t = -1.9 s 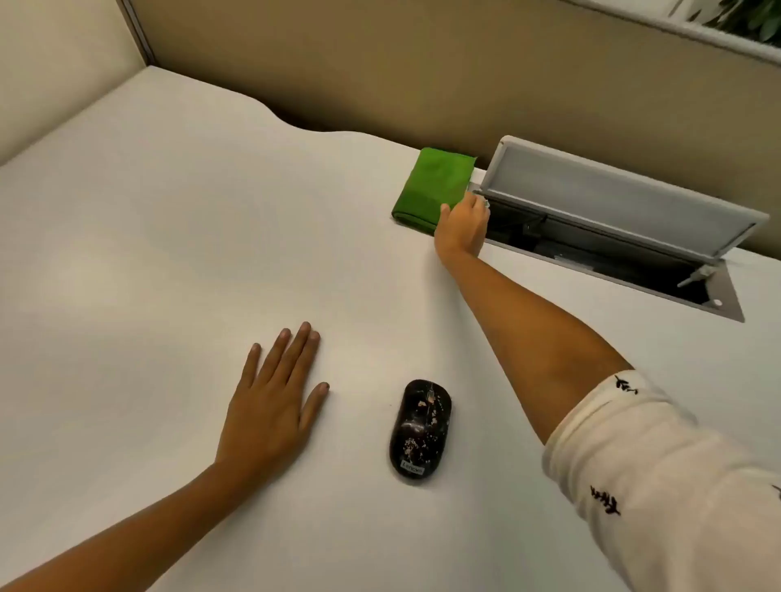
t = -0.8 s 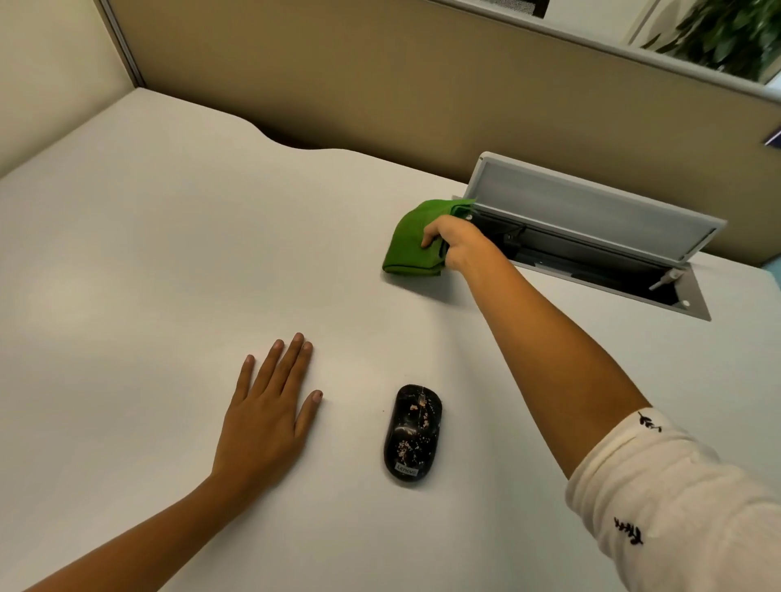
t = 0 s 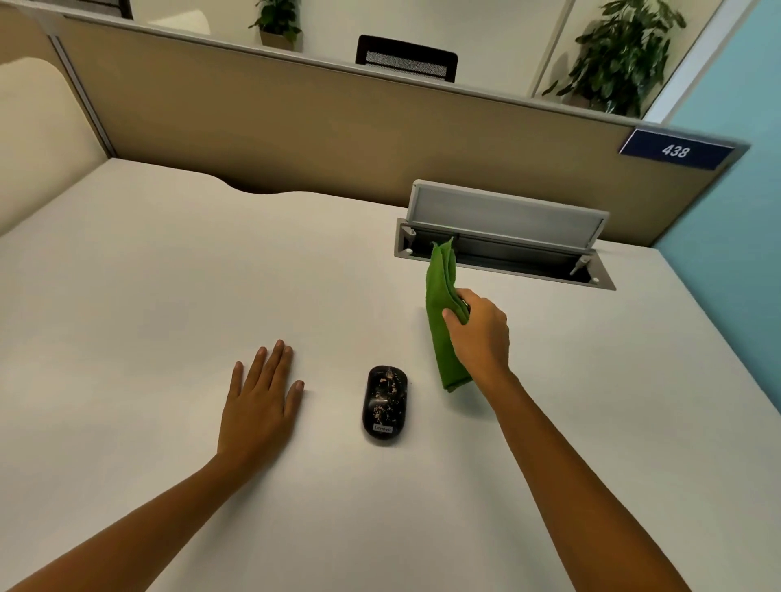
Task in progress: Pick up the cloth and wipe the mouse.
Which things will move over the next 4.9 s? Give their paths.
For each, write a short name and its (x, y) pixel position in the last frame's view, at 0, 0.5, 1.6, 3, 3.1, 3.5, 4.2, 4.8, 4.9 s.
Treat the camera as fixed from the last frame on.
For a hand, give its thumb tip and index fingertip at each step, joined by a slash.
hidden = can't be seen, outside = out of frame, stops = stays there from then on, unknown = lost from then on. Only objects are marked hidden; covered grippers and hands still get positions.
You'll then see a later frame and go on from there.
green cloth: (444, 315) (422, 367) (407, 407) (428, 450) (429, 462) (419, 435) (431, 466) (428, 452) (432, 470)
left hand: (297, 384)/(284, 346) (372, 427)/(357, 365) (380, 434)/(370, 376) stops
right hand: (446, 309)/(458, 293) (423, 398)/(424, 360) (395, 401)/(398, 362) (405, 437)/(407, 398) (401, 447)/(405, 409) (403, 381)/(396, 360) (398, 414)/(397, 381) (395, 406)/(401, 372) (392, 426)/(401, 386)

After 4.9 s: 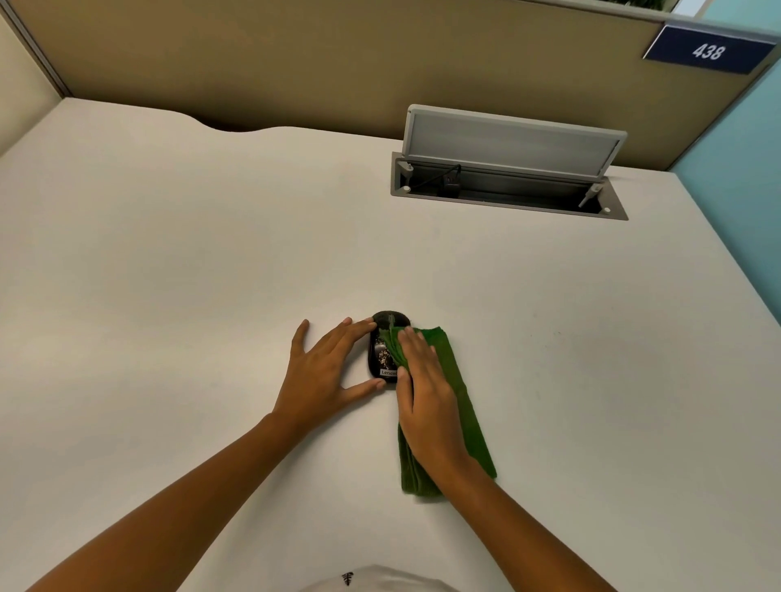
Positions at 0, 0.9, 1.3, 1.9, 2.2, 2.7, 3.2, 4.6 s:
green cloth: (439, 410) (451, 425) (432, 391) (432, 394) (438, 416) (453, 391) (452, 418) (460, 352)
left hand: (387, 380)/(371, 321) (385, 379)/(371, 322) (362, 353)/(368, 322) (353, 363)/(370, 322) (350, 361)/(369, 322) (355, 361)/(371, 328) (350, 358)/(369, 327) (364, 391)/(394, 354)
right hand: (397, 370)/(405, 330) (420, 395)/(396, 362) (382, 347)/(379, 319) (399, 383)/(371, 356) (403, 401)/(376, 392) (420, 355)/(401, 336) (417, 410)/(388, 398) (433, 330)/(408, 306)

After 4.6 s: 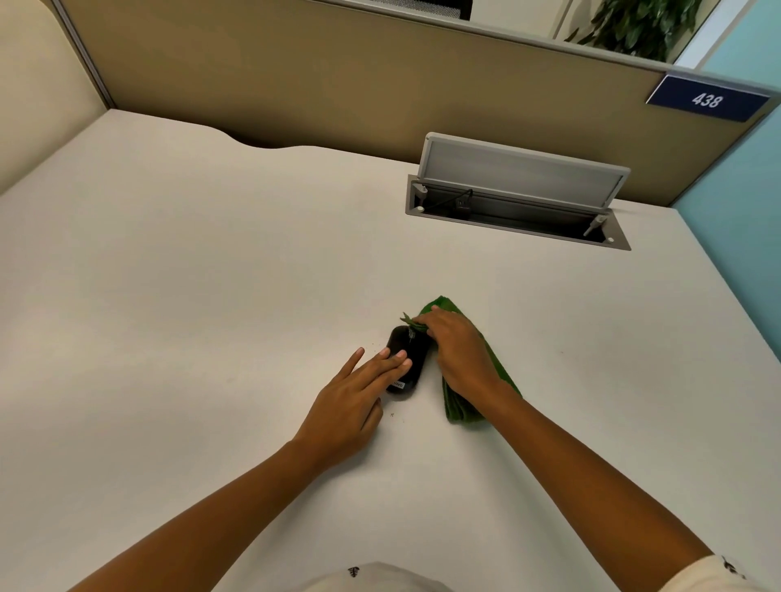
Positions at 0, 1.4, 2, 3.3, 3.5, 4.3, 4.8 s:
green cloth: (466, 364) (454, 369) (450, 365) (451, 360) (446, 387) (429, 404) (459, 410)
left hand: (373, 394)/(404, 360) (377, 394)/(404, 359) (380, 394)/(406, 359) (380, 392)/(404, 359) (381, 389)/(403, 359) (400, 379)/(392, 335) (400, 377)/(391, 333)
right hand: (441, 341)/(419, 317) (419, 337)/(404, 327) (419, 325)/(403, 322) (417, 322)/(410, 315) (413, 336)/(404, 324) (409, 371)/(400, 339) (452, 370)/(429, 349)

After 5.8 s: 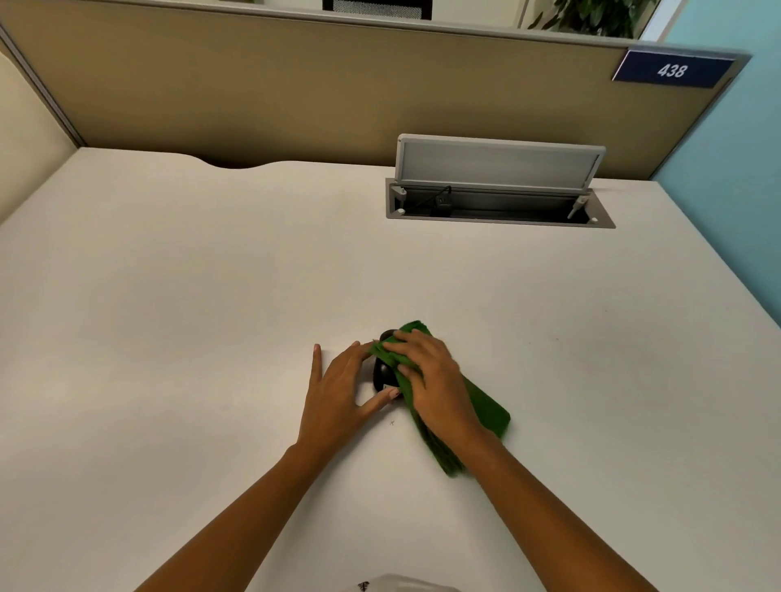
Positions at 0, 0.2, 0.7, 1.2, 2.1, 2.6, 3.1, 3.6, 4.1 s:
green cloth: (444, 400) (449, 414) (452, 391) (446, 403) (454, 399) (454, 377) stops
right hand: (406, 362)/(390, 339) (409, 388)/(391, 365) (432, 341)/(418, 319) (431, 350)/(412, 329) (414, 326)/(407, 325) (404, 335)/(395, 334) (406, 329)/(393, 331) (411, 334)/(397, 328) (407, 336)/(396, 334)

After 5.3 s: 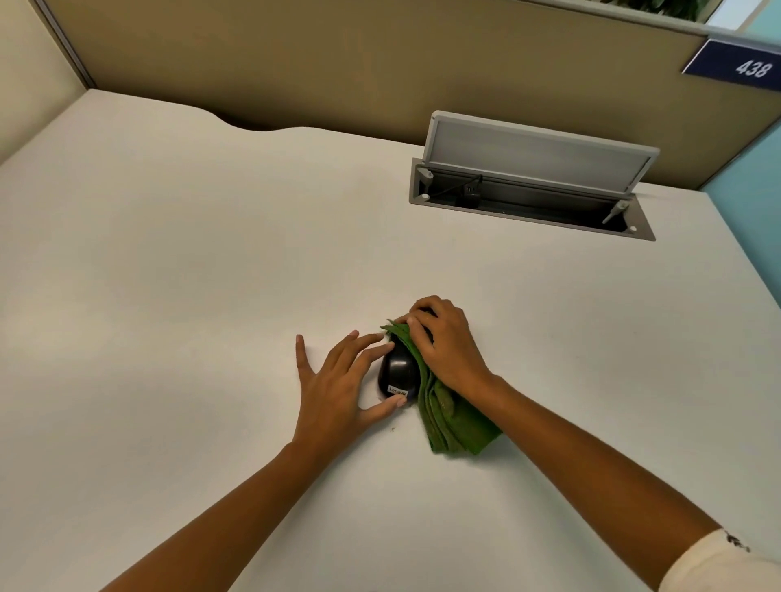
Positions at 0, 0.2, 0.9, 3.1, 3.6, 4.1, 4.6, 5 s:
green cloth: (449, 397) (444, 408) (437, 416) (424, 473) (450, 474) (441, 394) (451, 384) (471, 371)
left hand: (404, 392)/(390, 343) (405, 393)/(390, 343) (405, 393)/(389, 344) (421, 349)/(424, 335) (420, 348)/(425, 329) (421, 426)/(417, 384) (434, 437)/(416, 378) (444, 439)/(418, 377)
right hand: (415, 319)/(408, 321) (433, 336)/(428, 328) (416, 342)/(415, 323) (392, 398)/(388, 388) (446, 389)/(442, 382) (388, 363)/(380, 365) (397, 337)/(383, 335) (432, 320)/(418, 316)

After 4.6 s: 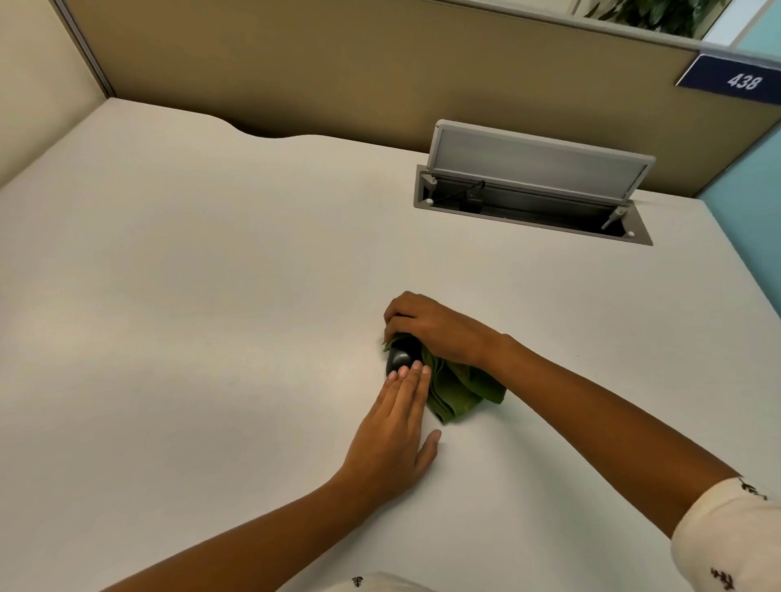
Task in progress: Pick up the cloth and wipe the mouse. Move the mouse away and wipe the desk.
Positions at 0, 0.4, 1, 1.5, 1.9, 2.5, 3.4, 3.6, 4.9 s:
green cloth: (454, 378) (474, 366) (490, 359) (496, 356) (471, 334) (410, 357) (455, 507) (486, 558) outside
black computer mouse: (406, 352) (413, 351) (417, 354) (418, 349) (383, 307) (351, 296) (353, 353) (366, 360) (387, 372)
left hand: (438, 428)/(421, 371) (448, 429)/(423, 370) (441, 378)/(414, 329) (435, 352)/(402, 334) (401, 309)/(369, 303) (372, 297)/(337, 296) (379, 358)/(340, 348) (388, 368)/(352, 357) (412, 382)/(367, 367)
right hand: (403, 332)/(388, 331) (436, 318)/(423, 314) (463, 344)/(478, 305) (462, 345)/(490, 308) (446, 323)/(458, 286) (388, 338)/(366, 329) (436, 461)/(432, 479) (471, 503)/(465, 524) outside/(703, 582)

